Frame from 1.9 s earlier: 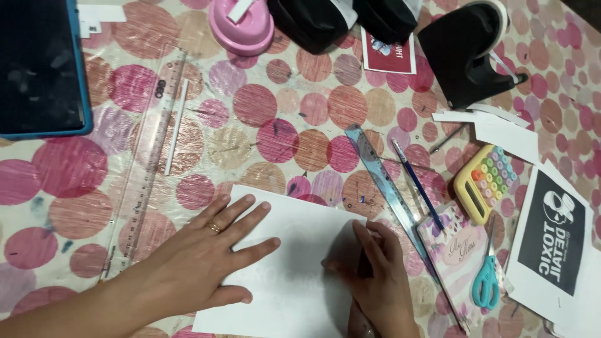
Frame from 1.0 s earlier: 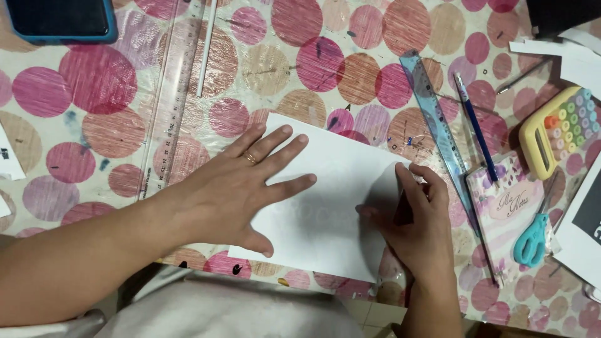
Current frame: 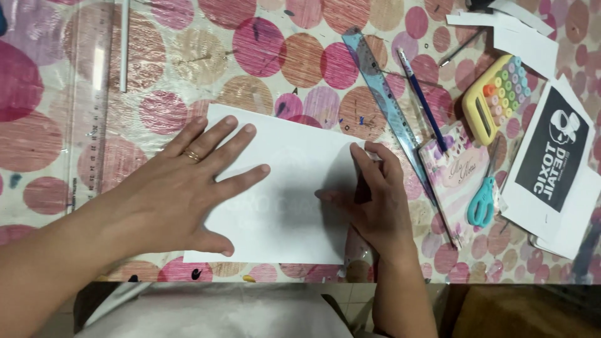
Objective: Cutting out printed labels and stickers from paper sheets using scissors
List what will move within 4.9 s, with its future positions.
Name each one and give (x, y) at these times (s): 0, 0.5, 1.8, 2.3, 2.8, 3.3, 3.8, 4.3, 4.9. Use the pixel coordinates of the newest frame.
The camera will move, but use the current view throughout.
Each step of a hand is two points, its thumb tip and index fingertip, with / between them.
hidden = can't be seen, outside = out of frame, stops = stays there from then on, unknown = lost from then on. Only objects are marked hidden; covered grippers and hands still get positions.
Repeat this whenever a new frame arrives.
white paper sheet with faint lettering: (277, 190) (273, 193) (276, 200) (275, 205) (271, 197) (278, 196) (279, 193) (279, 195) (278, 203)
left hand: (230, 253)/(267, 170) (227, 255)/(268, 169) (218, 258)/(254, 165) (216, 257)/(254, 167) (211, 255)/(253, 169) (217, 249)/(263, 166) (214, 248)/(261, 167) (207, 247)/(249, 171) (201, 267)/(254, 172)
right hand: (326, 196)/(353, 149) (325, 231)/(352, 154) (333, 243)/(352, 158) (333, 241)/(353, 158) (334, 240)/(352, 163) (355, 211)/(363, 163) (351, 218)/(362, 163) (354, 220)/(360, 162) (348, 226)/(360, 164)

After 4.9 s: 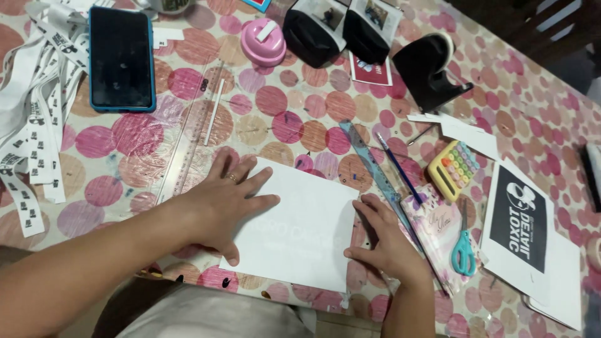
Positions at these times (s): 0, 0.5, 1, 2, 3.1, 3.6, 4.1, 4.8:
left hand: (233, 267)/(279, 198) (271, 255)/(288, 201) (271, 269)/(302, 218) (265, 269)/(307, 215) (263, 266)/(303, 207) stops
right hand: (347, 252)/(354, 203) (346, 263)/(356, 207) (347, 262)/(358, 209) (355, 203)/(352, 189) (354, 193)/(351, 189) stops

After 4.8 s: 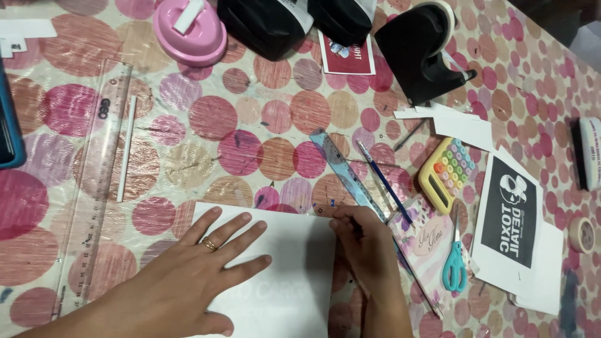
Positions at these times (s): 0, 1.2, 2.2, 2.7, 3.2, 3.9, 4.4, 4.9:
white paper sheet with faint lettering: (263, 277) (263, 287) (259, 289) (261, 298) (275, 324) (421, 217) stops
left hand: (226, 332)/(270, 261) (222, 335)/(276, 262) (187, 337)/(259, 263) outside/(261, 264) (190, 330)/(275, 297) (247, 307)/(282, 251) (243, 266)/(266, 229) (242, 260)/(265, 231)
right hand: (337, 223)/(336, 217) (307, 320)/(306, 269) outside/(307, 287) outside/(307, 284) (337, 283)/(354, 249) (506, 219)/(511, 213) (521, 275)/(543, 289) (523, 282)/(544, 295)

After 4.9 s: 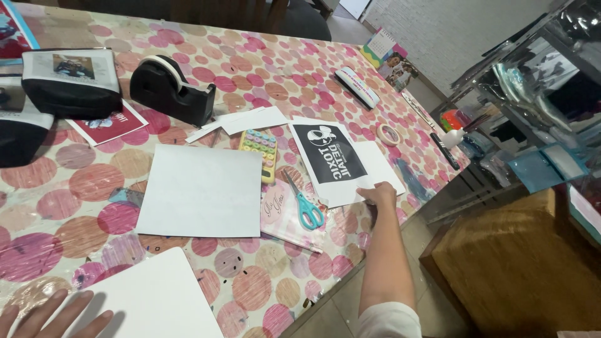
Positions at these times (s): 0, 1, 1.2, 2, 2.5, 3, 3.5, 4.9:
Toxic Detail printed sheet: (330, 156) (308, 131) (261, 152) (96, 245) (87, 256) (73, 247) (58, 262) (17, 227)
turquoise-handled scissors: (303, 204) (303, 204) (303, 204) (303, 204) (303, 204) (254, 256) (216, 220) (217, 320)
left hand: outside/(108, 303) outside outside (22, 319)/outside (17, 315)/outside outside outside outside
right hand: (358, 190)/(377, 188) (371, 175)/(381, 170) (378, 208)/(392, 205) (289, 199)/(294, 184) (308, 221)/(318, 229) (249, 294)/(237, 282) (201, 263)/(187, 270) outside

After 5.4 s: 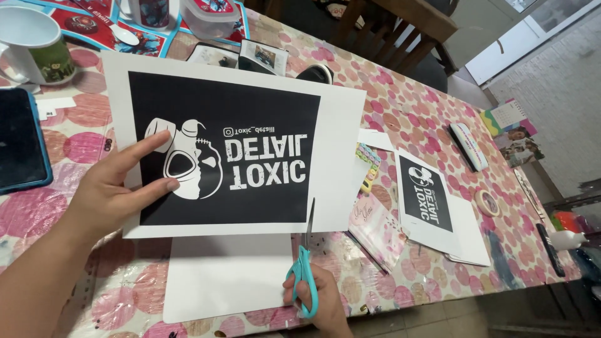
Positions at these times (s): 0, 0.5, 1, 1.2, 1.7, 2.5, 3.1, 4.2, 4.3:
Toxic Detail printed sheet: (230, 152) (230, 153) (230, 153) (230, 153) (229, 153) (238, 166) (245, 178) (253, 204) (253, 204)
turquoise-handled scissors: (304, 261) (304, 263) (304, 264) (304, 264) (304, 262) (307, 264) (311, 269) (324, 258) (324, 258)
left hand: (171, 186)/(166, 135) (167, 189)/(160, 137) (166, 189)/(160, 138) (166, 189)/(158, 136) (165, 190)/(157, 136) (171, 199)/(167, 147) (177, 207)/(177, 156) (187, 221)/(195, 171) (187, 222)/(195, 171)
right hand: (299, 283)/(286, 286) (300, 286)/(285, 288) (299, 287)/(284, 290) (297, 285)/(285, 291) (287, 284)/(290, 295) (289, 280)/(291, 294) (292, 276)/(293, 285) (298, 268)/(294, 255) (297, 267)/(294, 254)

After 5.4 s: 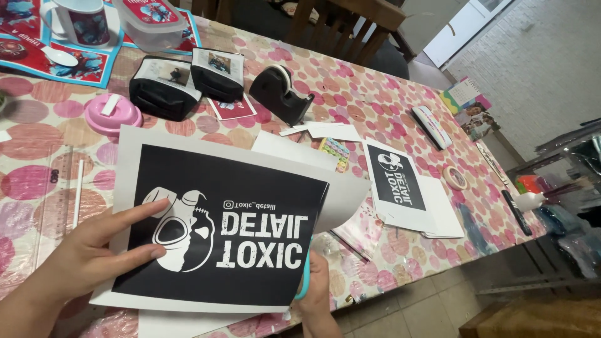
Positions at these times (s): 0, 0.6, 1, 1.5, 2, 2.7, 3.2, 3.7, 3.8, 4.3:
Toxic Detail printed sheet: (221, 228) (224, 233) (224, 226) (217, 224) (208, 213) (211, 217) (190, 205) (165, 159) (165, 159) (173, 167)
turquoise-handled scissors: (306, 268) (308, 263) (305, 254) (336, 164) (304, 160) (291, 182) (291, 196) (266, 273) (264, 272) (268, 268)
left hand: (156, 254)/(163, 203) (159, 257)/(168, 205) (161, 252)/(169, 201) (165, 243)/(178, 199) (71, 228)/(107, 155) (156, 252)/(189, 210) (155, 225)/(171, 194) (132, 209)/(115, 157) (132, 211)/(116, 157) (136, 217)/(123, 163)
right hand: (279, 265)/(276, 254) (282, 260)/(278, 249) (282, 255)/(277, 242) (311, 176)/(314, 171) (275, 180)/(288, 166) (259, 195)/(281, 188) (269, 214)/(276, 211) (262, 296)/(253, 302) stops

